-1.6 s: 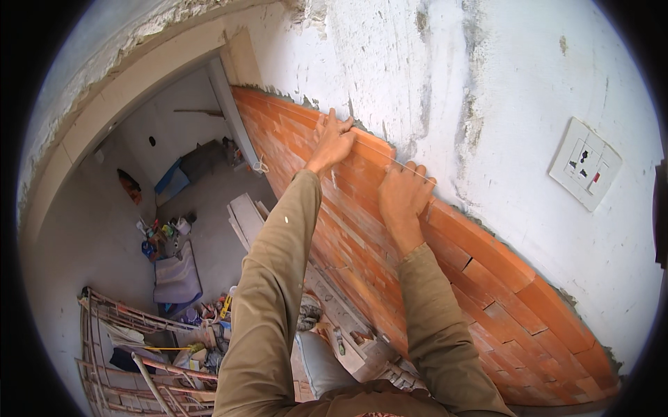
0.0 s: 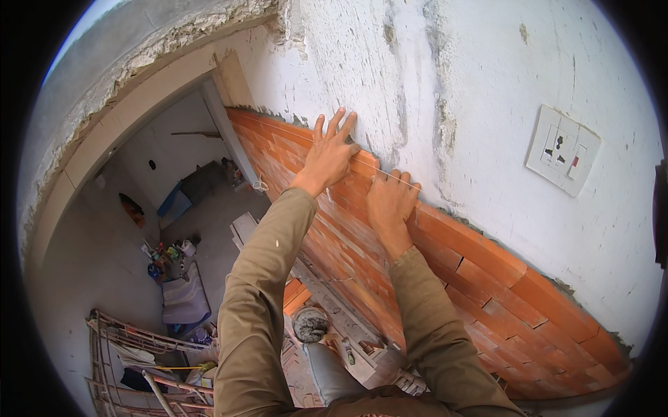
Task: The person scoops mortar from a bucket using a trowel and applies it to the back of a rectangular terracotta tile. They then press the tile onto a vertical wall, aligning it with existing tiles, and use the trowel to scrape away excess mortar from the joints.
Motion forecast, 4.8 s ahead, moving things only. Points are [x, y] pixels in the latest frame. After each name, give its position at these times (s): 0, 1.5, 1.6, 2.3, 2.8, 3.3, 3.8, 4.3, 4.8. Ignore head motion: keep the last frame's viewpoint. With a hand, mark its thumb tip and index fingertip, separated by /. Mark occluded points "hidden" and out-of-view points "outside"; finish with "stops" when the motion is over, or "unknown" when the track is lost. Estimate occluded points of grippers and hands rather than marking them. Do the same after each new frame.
left hand: [340, 155]/[356, 147] [332, 156]/[331, 138] [333, 156]/[332, 139] [336, 153]/[340, 138] [339, 153]/[344, 142] [345, 158]/[356, 146] [364, 161]/[374, 153] [326, 167]/[312, 150] [329, 161]/[312, 149]
right hand: [376, 179]/[381, 181] [381, 181]/[380, 165] [380, 181]/[379, 165] [380, 181]/[379, 164] [380, 181]/[380, 166] [376, 180]/[381, 180] [379, 181]/[379, 170] [380, 181]/[379, 164] [380, 181]/[381, 163]

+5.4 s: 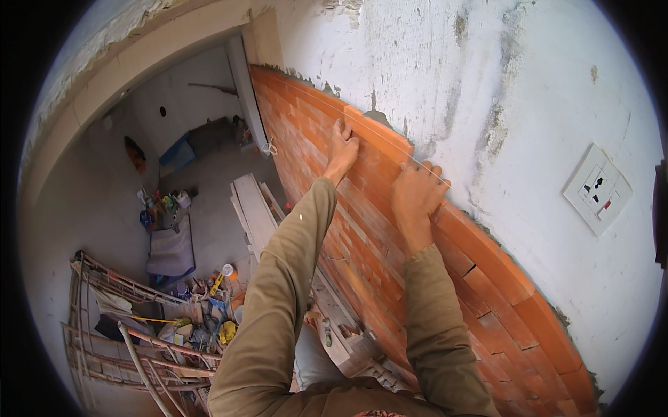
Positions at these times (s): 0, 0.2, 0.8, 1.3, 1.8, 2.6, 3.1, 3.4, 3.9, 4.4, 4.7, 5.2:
left hand: [352, 139]/[338, 120] [352, 138]/[337, 119] [353, 141]/[337, 120] [365, 161]/[350, 129] [401, 197]/[418, 171] [414, 193]/[417, 189] [367, 280]/[363, 267] [280, 343]/[271, 351] [334, 304]/[333, 286] [455, 288]/[453, 242] [487, 267]/[473, 224] [482, 262]/[461, 219]
right hand: [407, 167]/[413, 155] [406, 166]/[413, 155] [409, 167]/[416, 165] [384, 248]/[392, 229] [381, 343]/[385, 333] [390, 366]/[392, 361] [388, 377]/[391, 372] [403, 379]/[405, 377] [404, 369]/[408, 370] [408, 388]/[412, 388] [406, 380]/[410, 378] [407, 384]/[414, 384]

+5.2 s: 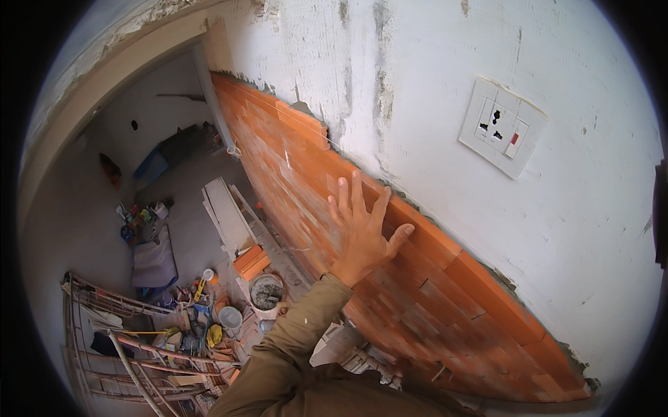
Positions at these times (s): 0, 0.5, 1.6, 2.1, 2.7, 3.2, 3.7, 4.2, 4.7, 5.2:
left hand: [410, 228]/[383, 187] [393, 259]/[370, 228] [330, 339]/[325, 333] [332, 340]/[327, 336] [334, 343]/[330, 339] [334, 344]/[330, 341] [329, 335]/[326, 331] [377, 247]/[358, 242] [409, 268]/[371, 243] [364, 318]/[367, 315]
right hand: [387, 366]/[395, 366] [380, 363]/[387, 359] [336, 128]/[338, 131] [336, 126]/[339, 131] [336, 123]/[343, 121] [333, 121]/[341, 119] [307, 172]/[303, 160] [371, 353]/[372, 350] [385, 372]/[387, 368] [363, 355]/[362, 344]

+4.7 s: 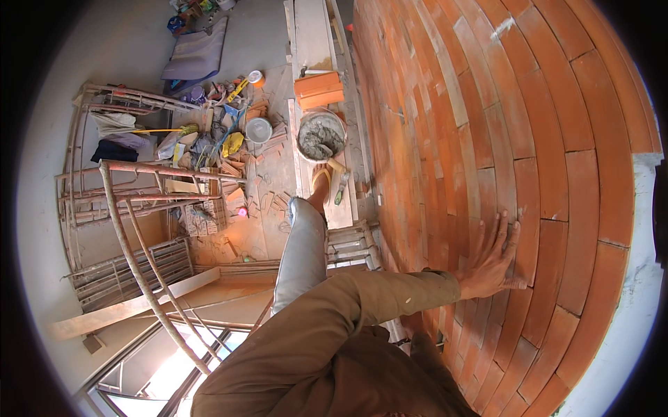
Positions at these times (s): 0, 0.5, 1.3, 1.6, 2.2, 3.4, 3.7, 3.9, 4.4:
green-handled putty knife: [340, 189] [340, 189] [340, 189] [340, 189] [338, 207] [405, 148] [447, 72] [501, 3] [515, 2]
left hand: [521, 286]/[514, 223] [430, 273]/[431, 265] [348, 233]/[342, 234] [320, 215]/[307, 202] [314, 215]/[299, 200] [385, 179]/[385, 154] [429, 105]/[422, 84] [488, 25]/[472, 11] [519, 23]/[493, 1]
right hand: [393, 307]/[395, 302] [390, 287]/[396, 274] [378, 240]/[379, 232] [344, 198]/[347, 193] [333, 210]/[341, 210] [387, 170]/[384, 156] [419, 203]/[428, 178] [415, 252]/[417, 239] [410, 265]/[408, 255]

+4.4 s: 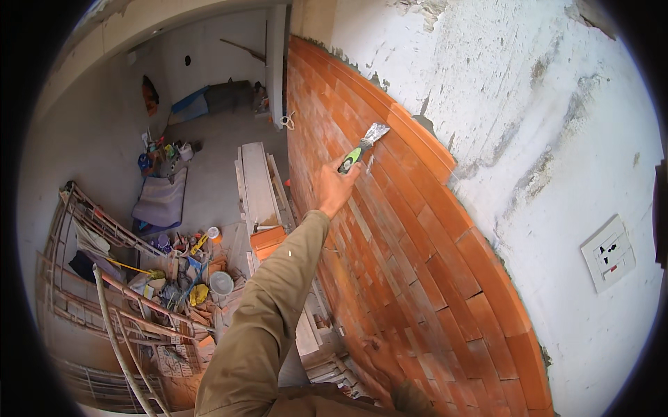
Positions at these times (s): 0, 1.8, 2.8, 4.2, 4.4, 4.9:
green-handled putty knife: [363, 148] [362, 132] [357, 126] [358, 120] [356, 119] [336, 156]
left hand: [361, 164]/[350, 156] [350, 143]/[348, 138] [342, 129]/[337, 121] [343, 124]/[340, 119] [339, 121]/[337, 116] [318, 171]/[320, 173]
right hand: [363, 344]/[361, 340] [346, 349]/[348, 339] [345, 351]/[348, 342] [349, 353]/[352, 345] [349, 354]/[353, 345] [346, 345]/[347, 336]

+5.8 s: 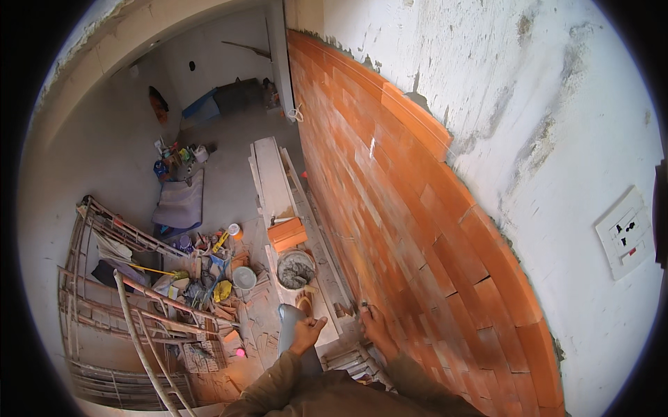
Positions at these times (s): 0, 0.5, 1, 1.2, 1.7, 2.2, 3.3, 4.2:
green-handled putty knife: [364, 306] [353, 312] [335, 327] [330, 321] [309, 306] [309, 306] [309, 306] hidden
wooden-handled trowel: hidden [303, 282] [303, 282] [303, 282] [303, 280] [300, 270] [304, 276] [320, 151]
left hand: [326, 322]/[320, 327] [317, 343]/[293, 323] [301, 341]/[288, 335] [300, 338]/[288, 331] [304, 333]/[292, 329] [308, 329]/[297, 329] [306, 327]/[296, 327] [310, 312]/[300, 312]
right hand: [362, 311]/[359, 314] [353, 320]/[354, 321] [332, 335]/[340, 331] [325, 327]/[332, 322] [306, 296]/[311, 289] [306, 275]/[311, 273] [316, 279]/[317, 282] [341, 170]/[343, 165]

